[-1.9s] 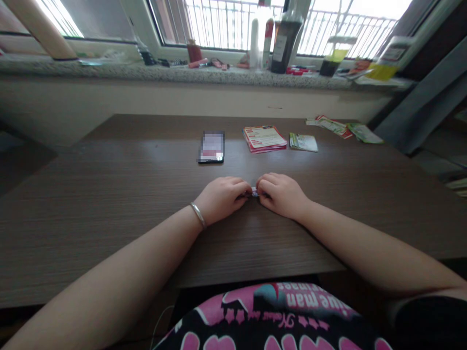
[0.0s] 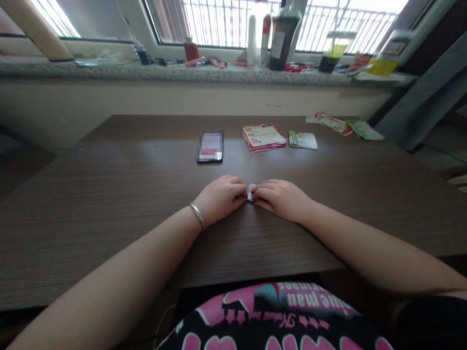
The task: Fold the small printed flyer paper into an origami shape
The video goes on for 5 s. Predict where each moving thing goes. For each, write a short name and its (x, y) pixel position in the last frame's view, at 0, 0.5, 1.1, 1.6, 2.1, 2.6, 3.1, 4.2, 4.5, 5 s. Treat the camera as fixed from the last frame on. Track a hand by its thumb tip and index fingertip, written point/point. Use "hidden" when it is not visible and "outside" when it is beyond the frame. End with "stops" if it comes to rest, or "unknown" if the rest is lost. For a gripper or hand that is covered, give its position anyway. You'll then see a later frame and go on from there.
right hand: (256, 203)/(253, 199) (254, 202)/(252, 199) (254, 195)/(256, 197) (255, 194)/(256, 195) (255, 193)/(261, 195) (255, 193)/(260, 194) (255, 193)/(258, 193) (263, 192)/(260, 192) (262, 192)/(260, 192) (258, 192)/(259, 191)

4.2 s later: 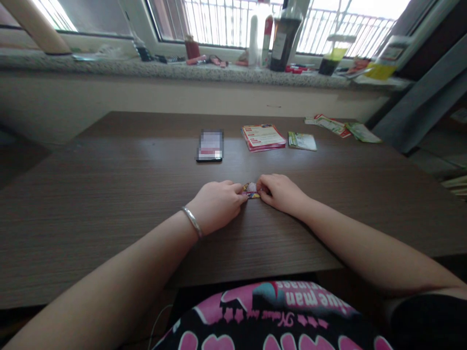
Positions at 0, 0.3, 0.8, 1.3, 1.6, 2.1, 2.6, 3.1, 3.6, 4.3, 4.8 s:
left hand: (241, 203)/(243, 203) (242, 204)/(244, 203) (244, 203)/(252, 198) (242, 202)/(247, 199) (240, 199)/(246, 197) (245, 197)/(246, 194) (246, 196)/(247, 190) (245, 198)/(242, 196) (247, 196)/(242, 195) stops
right hand: (261, 192)/(259, 191) (260, 192)/(259, 192) (257, 192)/(258, 191) (258, 191)/(254, 185) (260, 190)/(258, 190) (261, 197)/(254, 196) (255, 200)/(250, 196) (253, 197)/(251, 195) (253, 198)/(253, 197) (252, 193)/(252, 194) (253, 192)/(255, 194)

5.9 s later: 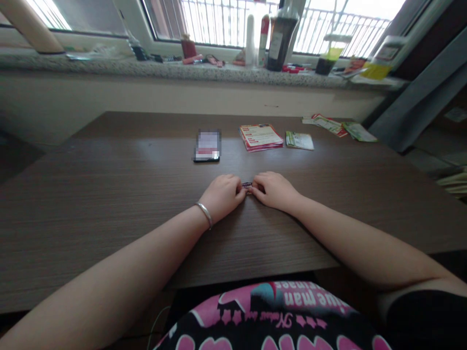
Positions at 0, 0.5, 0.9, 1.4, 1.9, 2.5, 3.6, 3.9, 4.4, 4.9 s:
left hand: (245, 190)/(238, 195) (244, 190)/(240, 190) (241, 193)/(240, 195) (241, 194)/(240, 195) (241, 199)/(248, 194) (240, 200)/(248, 194) (237, 200)/(241, 198) (237, 199)/(236, 200) (235, 197)/(239, 196) (239, 199)/(244, 197)
right hand: (251, 189)/(257, 193) (250, 189)/(257, 193) (250, 190)/(258, 193) (251, 188)/(259, 192) (253, 187)/(262, 191) (259, 196)/(253, 193) (260, 195)/(258, 195) (261, 196)/(260, 195) (266, 197)/(260, 198) (261, 196)/(263, 196)

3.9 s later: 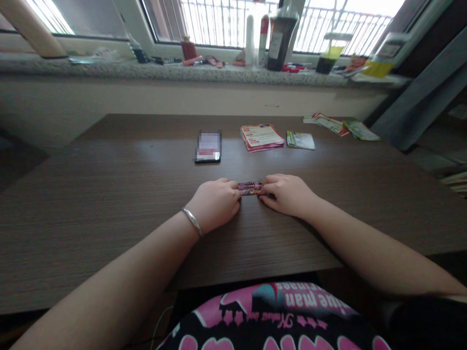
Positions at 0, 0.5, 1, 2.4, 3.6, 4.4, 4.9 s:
left hand: (238, 199)/(237, 201) (236, 198)/(240, 197) (240, 200)/(244, 198) (246, 196)/(246, 191) (245, 197)/(245, 189) (245, 198)/(246, 190) (245, 193)/(243, 189)
right hand: (261, 196)/(260, 195) (266, 198)/(261, 199) (261, 197)/(263, 197) (255, 197)/(254, 195) (253, 186)/(254, 190) (251, 191)/(253, 190) (250, 187)/(251, 188)

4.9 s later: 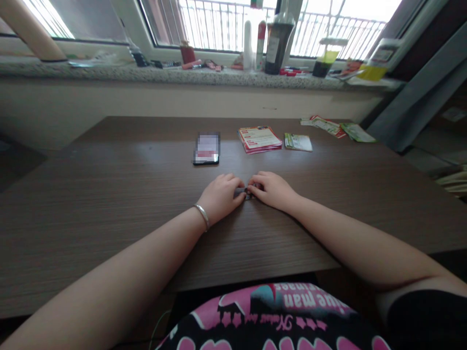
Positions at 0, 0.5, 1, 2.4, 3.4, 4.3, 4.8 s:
right hand: (249, 188)/(249, 189) (249, 189)/(252, 189) (251, 190)/(252, 190) (254, 197)/(256, 195) (255, 193)/(254, 190) stops

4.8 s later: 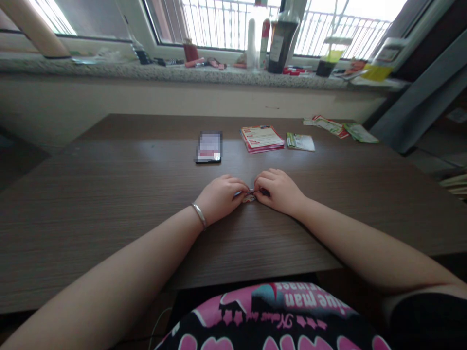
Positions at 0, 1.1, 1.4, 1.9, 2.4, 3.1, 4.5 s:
left hand: (249, 195)/(250, 196) (248, 199)/(247, 198) (249, 196)/(244, 199) (251, 200)/(252, 196) (249, 207)/(253, 198) (251, 210)/(250, 197) (245, 202)/(249, 198)

